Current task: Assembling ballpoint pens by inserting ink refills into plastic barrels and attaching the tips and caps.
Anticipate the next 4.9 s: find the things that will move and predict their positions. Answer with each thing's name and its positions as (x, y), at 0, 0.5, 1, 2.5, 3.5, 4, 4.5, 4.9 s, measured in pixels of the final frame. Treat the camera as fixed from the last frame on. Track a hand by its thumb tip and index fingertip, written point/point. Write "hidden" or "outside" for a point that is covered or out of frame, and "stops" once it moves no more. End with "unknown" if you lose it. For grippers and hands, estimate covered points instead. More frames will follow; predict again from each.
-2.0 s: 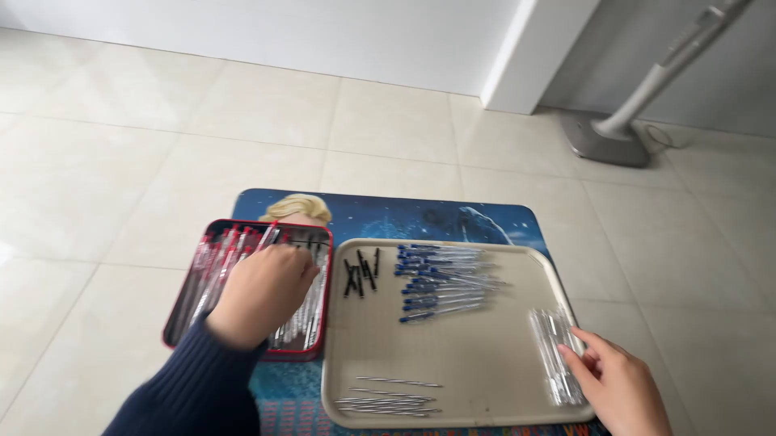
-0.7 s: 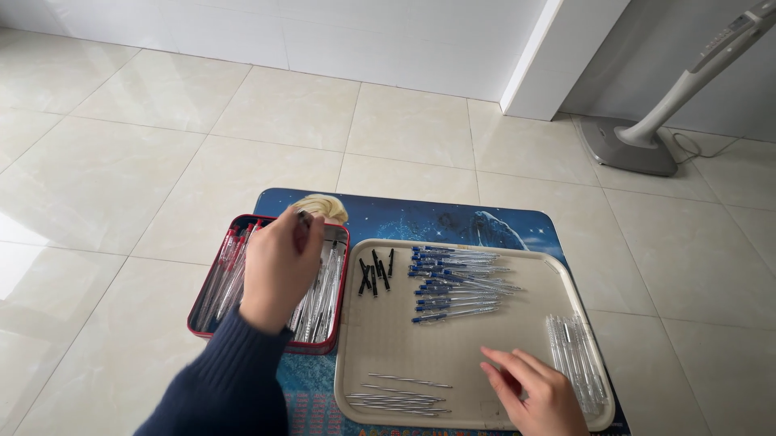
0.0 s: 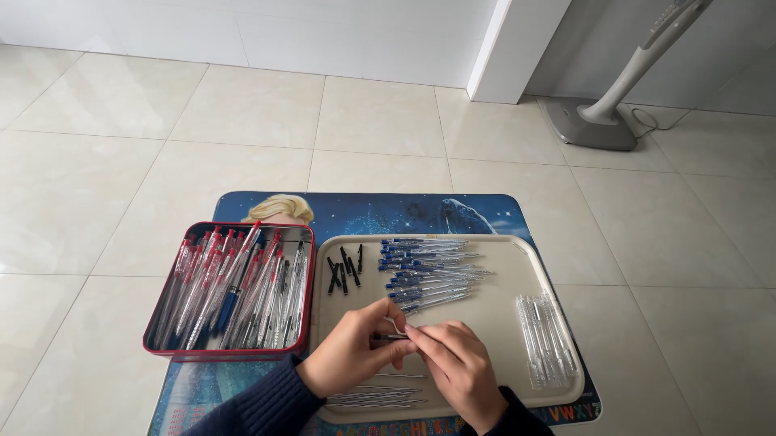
clear pen barrel: (406, 337) (426, 330) (424, 324) (523, 301) hidden hidden hidden hidden
black pen clicker: (390, 337) (407, 320) (391, 312) hidden hidden hidden hidden hidden
thin ink refill: hidden hidden hidden (415, 321) (378, 358) stops
left hand: (412, 351)/(401, 335) (392, 326)/(400, 317) (379, 305)/(373, 314) (380, 333)/(384, 333) (266, 273)/(263, 280) (242, 271)/(253, 266) (264, 274)/(253, 275) (259, 282)/(256, 288)
right hand: (416, 349)/(406, 328) (431, 338)/(427, 318) (432, 335)/(429, 313) (536, 324)/(532, 303) (509, 325)/(513, 318) (437, 338)/(436, 332) (434, 338)/(436, 339) (436, 339)/(439, 338)

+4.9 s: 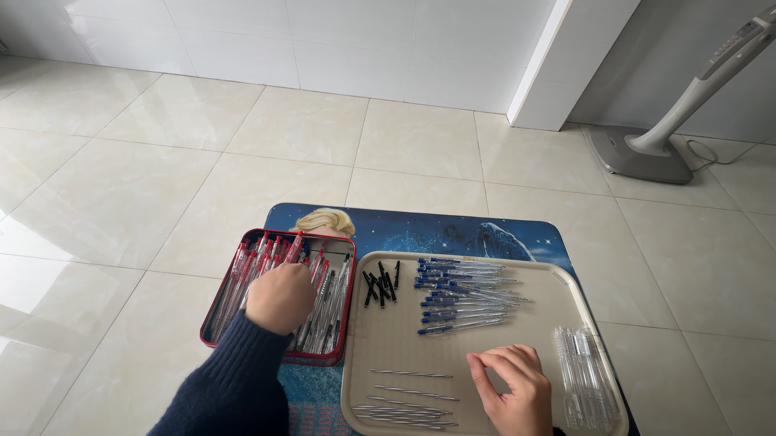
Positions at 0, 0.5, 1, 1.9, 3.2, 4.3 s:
clear pen barrel: hidden (467, 356) (473, 364) (515, 367) (514, 366) (607, 345)
left hand: (301, 290)/(297, 296) (462, 371)/(461, 339) (456, 379)/(453, 364) (447, 376)/(447, 366) (420, 308)/(401, 309) (433, 368)/(433, 371)
right hand: (472, 364)/(474, 364) (472, 369)/(450, 367) (465, 373)/(449, 374) (487, 376)/(486, 360) (483, 368)/(479, 361) (569, 353)/(573, 327)

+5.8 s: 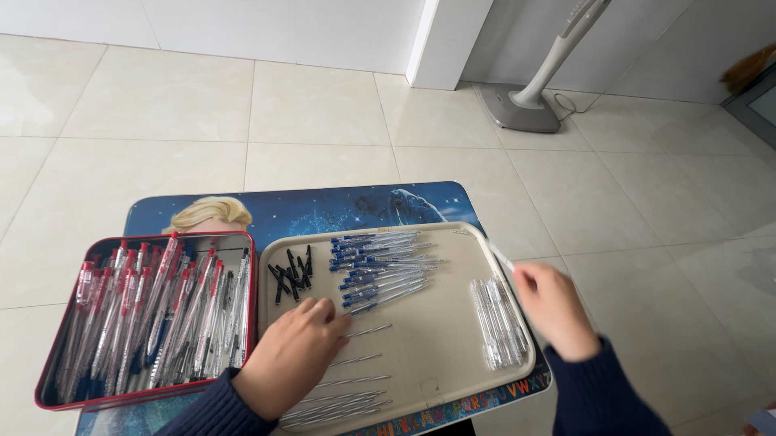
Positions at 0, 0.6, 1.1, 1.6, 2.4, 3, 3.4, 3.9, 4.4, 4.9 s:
clear pen barrel: (506, 262) (501, 309) hidden hidden hidden hidden hidden hidden hidden hidden
clear pen barrel: hidden hidden hidden hidden (426, 327) (436, 323) (441, 309) (446, 312) (444, 320) (509, 295)
black pen clicker: hidden hidden hidden hidden (380, 328) (380, 319) (331, 286) (315, 277) stops
thin ink refill: hidden hidden hidden hidden hidden hidden (376, 297) (384, 306) (390, 326) (354, 342)
left hand: (341, 341)/(342, 330) (338, 380)/(338, 384) (277, 316)/(293, 307) (215, 299)/(213, 282) (376, 338)/(375, 329) (375, 329)/(368, 332) (327, 288)/(329, 292) (311, 301)/(315, 286) (360, 342)/(369, 335) (332, 349)/(327, 352)
right hand: (518, 280)/(511, 279) (489, 318)/(496, 308) (395, 356)/(387, 346) (399, 332)/(393, 340) (399, 333)/(390, 322) (411, 329)/(403, 315) (432, 310)/(419, 299) (428, 317)/(419, 303) (416, 329)/(410, 322) (494, 318)/(489, 323)

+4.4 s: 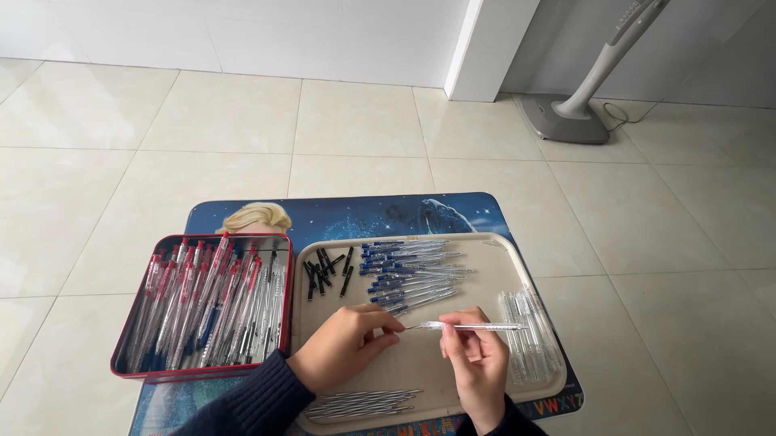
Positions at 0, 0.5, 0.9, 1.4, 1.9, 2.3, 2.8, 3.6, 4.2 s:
clear pen barrel: (473, 326) (543, 306) (536, 329) hidden hidden hidden hidden hidden hidden
thin ink refill: (418, 327) (384, 341) (380, 366) hidden hidden hidden hidden hidden hidden
clear pen barrel: hidden hidden hidden hidden hidden hidden (390, 308) (459, 316) (470, 308)
black pen clicker: hidden hidden hidden hidden hidden hidden hidden (409, 309) (378, 276)
left hand: (389, 340)/(398, 334) (363, 345)/(358, 348) (358, 371)/(361, 367) (352, 345)/(358, 343) (245, 291)/(245, 296) (258, 298)/(250, 300) (397, 330)/(390, 327) (394, 314)/(395, 306) (363, 276)/(363, 276)
right hand: (444, 333)/(438, 325) (525, 329)/(520, 333) (523, 343)/(542, 363) (495, 348)/(501, 348) (408, 347)/(413, 352) (409, 349)/(414, 356) (403, 365)/(393, 330) (442, 318)/(434, 307) (458, 310)/(451, 296)

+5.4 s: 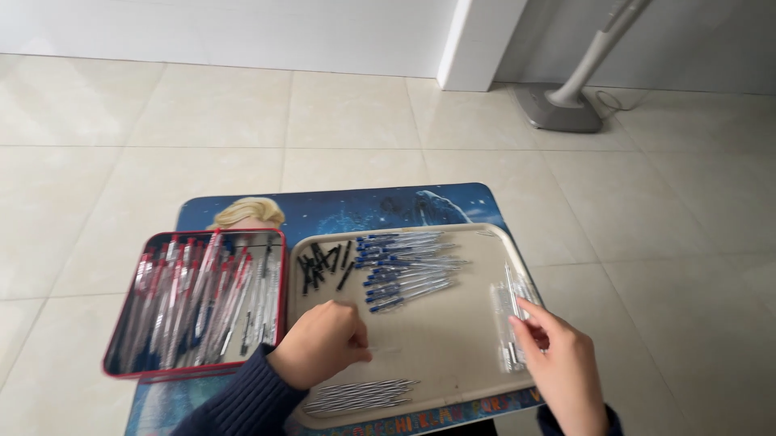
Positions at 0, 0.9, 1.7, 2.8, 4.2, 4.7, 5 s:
clear pen barrel: hidden hidden (379, 314) (454, 301) (422, 300) (542, 313) (527, 329)
black pen clicker: hidden hidden hidden (401, 298) (344, 277) stops
thin ink refill: hidden hidden hidden hidden (402, 317) (376, 346) (361, 362)
left hand: (360, 359)/(358, 353) (227, 284)/(229, 290) (381, 327)/(380, 319) (385, 308)/(384, 302) (391, 339)/(392, 334) (339, 348)/(339, 354) (322, 375)/(328, 371)
right hand: (514, 329)/(521, 305) (490, 332)/(497, 317) (382, 350)/(376, 333) (432, 312)/(439, 305) (414, 316)/(410, 301) (539, 313)/(546, 294) (519, 332)/(522, 323)

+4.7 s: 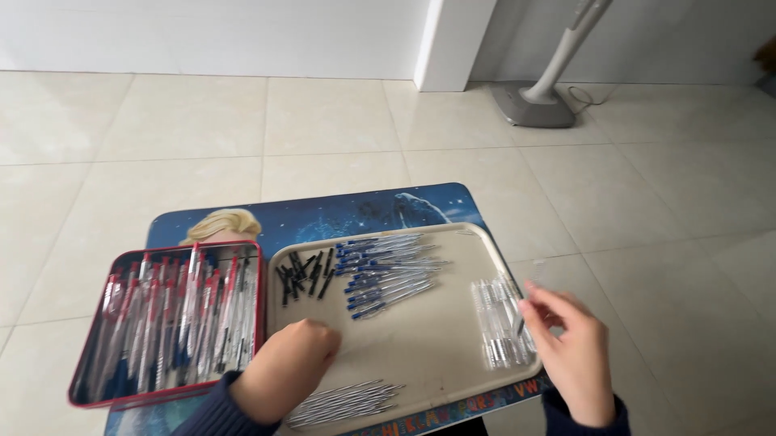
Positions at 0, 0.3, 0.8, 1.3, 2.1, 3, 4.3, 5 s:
clear pen barrel: (524, 310) (512, 326) hidden hidden hidden hidden hidden hidden
thin ink refill: (362, 353) (348, 371) (339, 361) stops
pile of black pen clickers: (302, 275) (302, 275) (298, 267) (286, 267) (287, 276) stops
left hand: (324, 359)/(324, 364) (307, 388)/(313, 384) (326, 301)/(322, 266) (328, 302)/(316, 250) (235, 309)/(239, 303) (224, 289)/(226, 289) (360, 317)/(365, 303) (355, 302)/(344, 319)
right hand: (521, 310)/(528, 291) (504, 329)/(507, 320) (449, 326)/(456, 320) (418, 339)/(425, 328) (390, 351)/(389, 341) (402, 333)/(398, 324) (394, 333)/(382, 300) (399, 329)/(390, 306)

